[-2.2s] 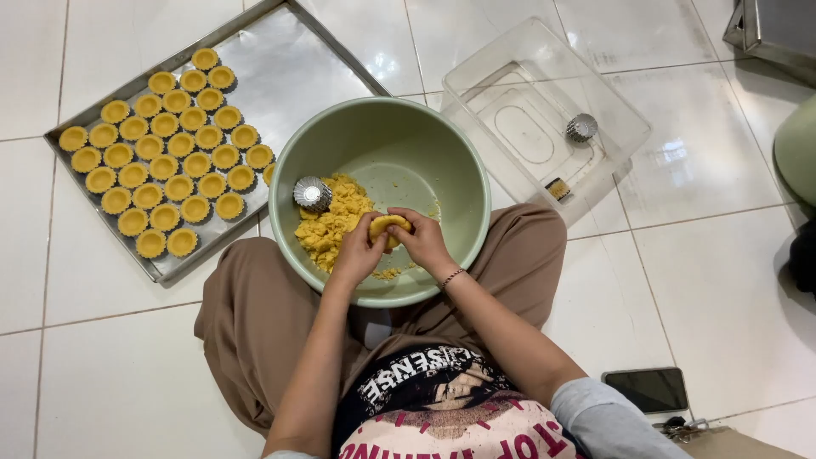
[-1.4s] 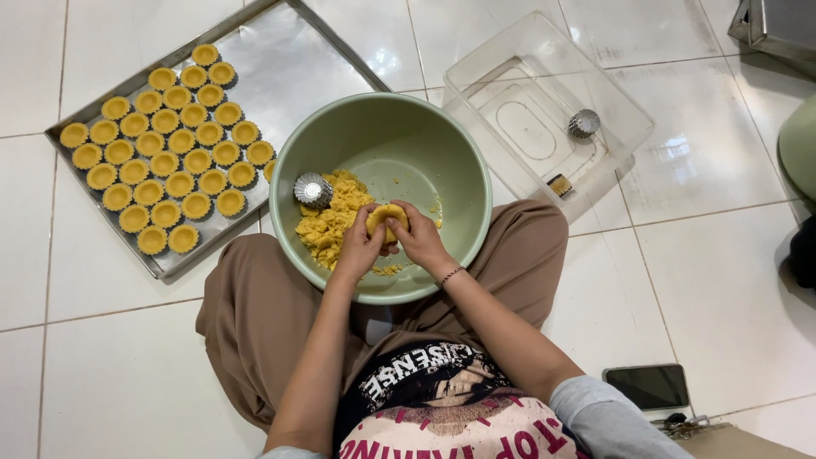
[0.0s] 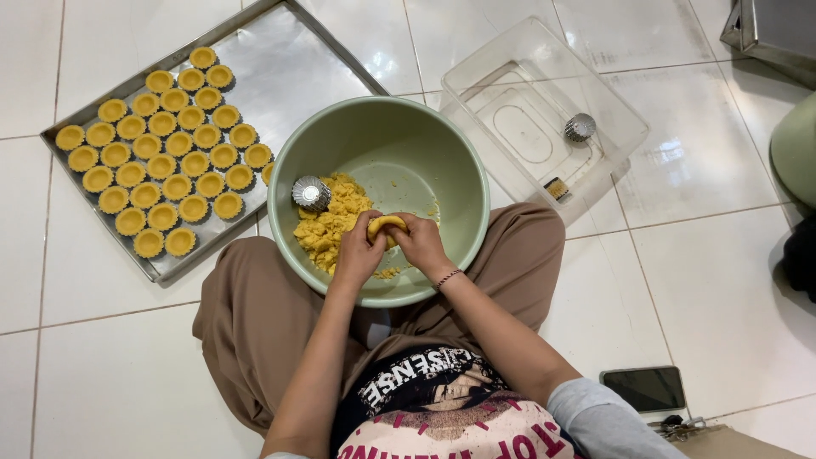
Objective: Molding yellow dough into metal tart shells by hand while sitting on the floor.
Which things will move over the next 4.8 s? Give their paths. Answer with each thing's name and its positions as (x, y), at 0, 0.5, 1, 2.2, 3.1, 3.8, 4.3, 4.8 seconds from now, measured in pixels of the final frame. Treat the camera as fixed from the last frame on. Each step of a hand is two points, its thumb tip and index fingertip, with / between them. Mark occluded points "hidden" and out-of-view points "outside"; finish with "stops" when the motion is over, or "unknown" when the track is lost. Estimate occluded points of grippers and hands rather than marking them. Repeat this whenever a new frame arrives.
fluted metal tart mold lined with yellow dough: (386, 227) (384, 225) (384, 226) (382, 153) (384, 174) (389, 182) (388, 188) (391, 194)
left hand: (380, 233)/(382, 219) (375, 226)/(379, 220) (378, 225)/(380, 217) (377, 165)/(375, 146) (376, 179)/(377, 167) (382, 187)/(384, 173) (378, 193)/(372, 167) (379, 204)/(384, 177)
right hand: (390, 226)/(383, 214) (385, 228)/(386, 212) (390, 227)/(383, 210) (390, 154)/(386, 140) (389, 175)/(387, 156) (395, 179)/(392, 173) (397, 188)/(388, 166) (396, 196)/(386, 176)

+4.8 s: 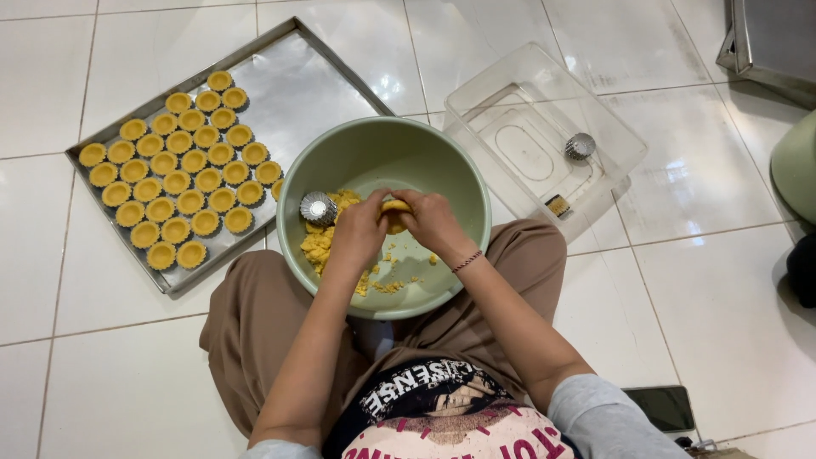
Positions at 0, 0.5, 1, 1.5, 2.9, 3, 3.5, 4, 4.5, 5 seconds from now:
left hand: (384, 218)/(389, 193) (385, 223)/(391, 207) (385, 231)/(390, 221) (389, 224)/(392, 212) (389, 212)/(394, 206) (388, 214)/(390, 201) (388, 218)/(389, 196) (390, 218)/(395, 200) (386, 215)/(393, 203) (391, 212)/(389, 199)
right hand: (400, 211)/(391, 192) (397, 215)/(388, 201) (396, 215)/(391, 206) (403, 214)/(393, 200) (398, 209)/(397, 200) (403, 208)/(400, 199) (410, 207)/(403, 192) (405, 210)/(404, 207) (405, 208)/(395, 197) (406, 217)/(400, 191)

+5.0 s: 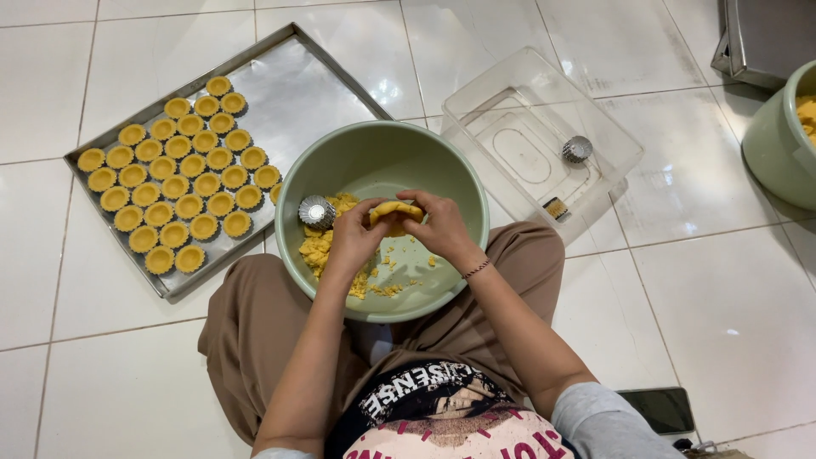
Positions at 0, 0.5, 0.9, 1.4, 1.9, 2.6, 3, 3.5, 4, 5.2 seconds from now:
fluted metal tart mold lined with yellow dough: (395, 213) (396, 209) (398, 211) (396, 212) (392, 215) (394, 220) (390, 230) (393, 221) (394, 223) (387, 236)
left hand: (389, 216)/(387, 202) (387, 214)/(395, 197) (391, 214)/(395, 201) (391, 211)/(398, 202) (384, 216)/(389, 212) (390, 222)/(385, 199) (382, 230)/(386, 218) (382, 220)/(388, 210) (388, 220)/(387, 204) (383, 245)/(381, 227)
right hand: (404, 221)/(398, 195) (398, 208)/(400, 198) (402, 210)/(403, 199) (406, 215)/(398, 199) (405, 219)/(402, 188) (408, 220)/(396, 201) (397, 222)/(392, 207) (399, 217)/(397, 207) (397, 219)/(396, 210) (389, 297)/(361, 259)

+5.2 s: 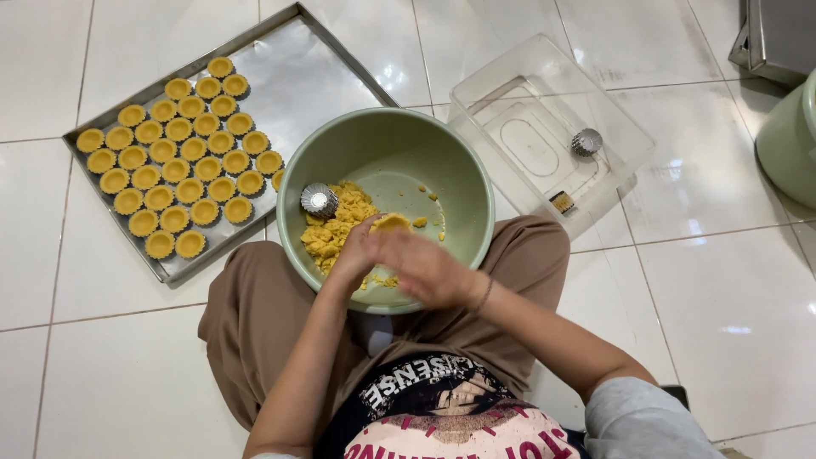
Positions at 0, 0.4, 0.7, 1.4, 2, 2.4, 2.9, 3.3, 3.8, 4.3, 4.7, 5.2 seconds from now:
fluted metal tart mold lined with yellow dough: (390, 227) (398, 236) (399, 235) (390, 236) (383, 233) (377, 230) (377, 229) (378, 221) (389, 224) (398, 232) (403, 237) (403, 229)
left hand: (386, 236)/(384, 217) (399, 233)/(402, 215) (392, 230)/(398, 216) (387, 224)/(391, 212) (380, 229)/(382, 212) (372, 226)/(377, 217) (376, 216)/(376, 211) (373, 221)/(370, 210) (391, 225)/(393, 205) (401, 233)/(407, 205) (405, 242)/(389, 196) (404, 230)/(386, 188)
right hand: (391, 290)/(364, 251) (408, 235)/(410, 199) (372, 361)/(352, 325) (374, 264)/(377, 218) (389, 231)/(403, 186) (436, 201)/(445, 172) (364, 277)/(367, 224) (407, 208)/(412, 186) (392, 212)/(396, 210) (393, 223)/(392, 216) (390, 231)/(386, 215) (398, 218)/(401, 212)

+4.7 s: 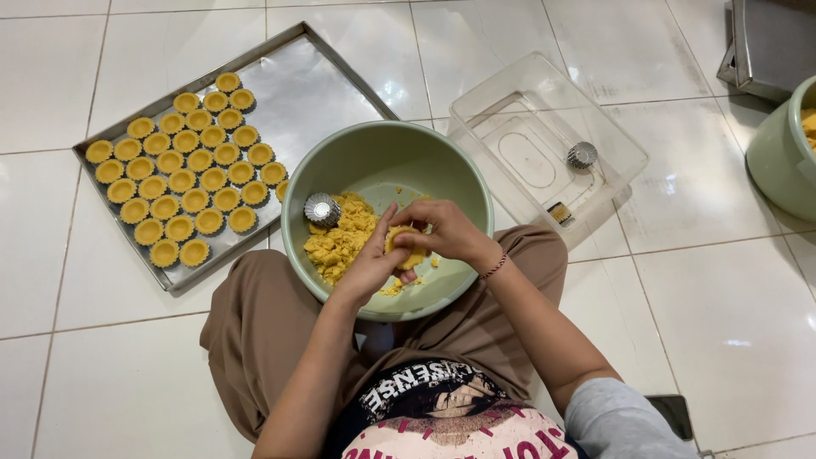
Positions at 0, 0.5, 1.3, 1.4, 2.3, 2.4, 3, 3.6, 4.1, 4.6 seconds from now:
fluted metal tart mold lined with yellow dough: (405, 245) (406, 237) (410, 221) (410, 221) (408, 242) (406, 234) (400, 234) (397, 237) (388, 241) (394, 244)
left hand: (407, 249)/(392, 205) (407, 237)/(389, 197) (408, 228)/(404, 209) (409, 227)/(412, 207) (406, 244)/(399, 203) (406, 238)/(389, 195) (404, 232)/(409, 214) (397, 238)/(401, 218) (400, 234)/(395, 207) (396, 243)/(397, 225)
right hand: (393, 239)/(389, 223) (400, 226)/(403, 220) (405, 212)/(409, 203) (403, 214)/(404, 201) (401, 234)/(400, 224) (402, 225)/(401, 214) (403, 226)/(403, 190) (414, 226)/(412, 189) (365, 274)/(359, 247) (403, 228)/(395, 195)

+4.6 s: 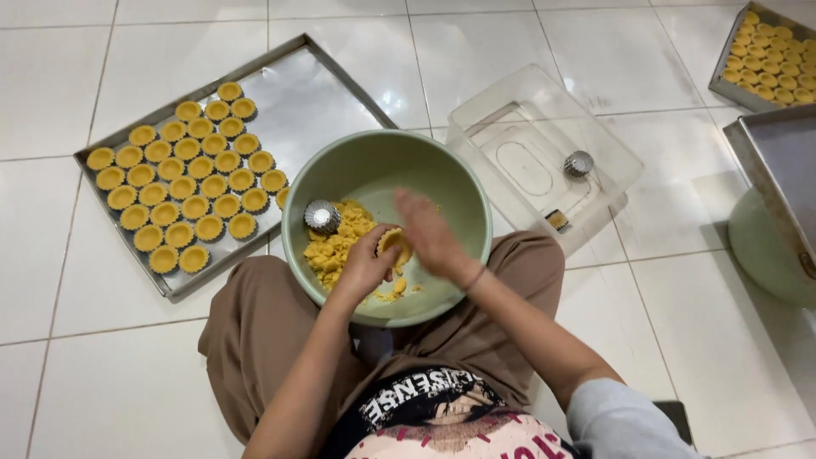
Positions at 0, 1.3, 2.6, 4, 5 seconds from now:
fluted metal tart mold lined with yellow dough: (394, 247) (395, 234) stops
left hand: (396, 246)/(397, 229) (392, 236)/(391, 214) (393, 228)/(394, 214) (392, 231)/(390, 217) (393, 235)/(396, 223)
right hand: (403, 231)/(394, 199) (402, 229)/(407, 226) (400, 222)/(406, 222) (401, 223)/(401, 208) (378, 276)/(363, 231)

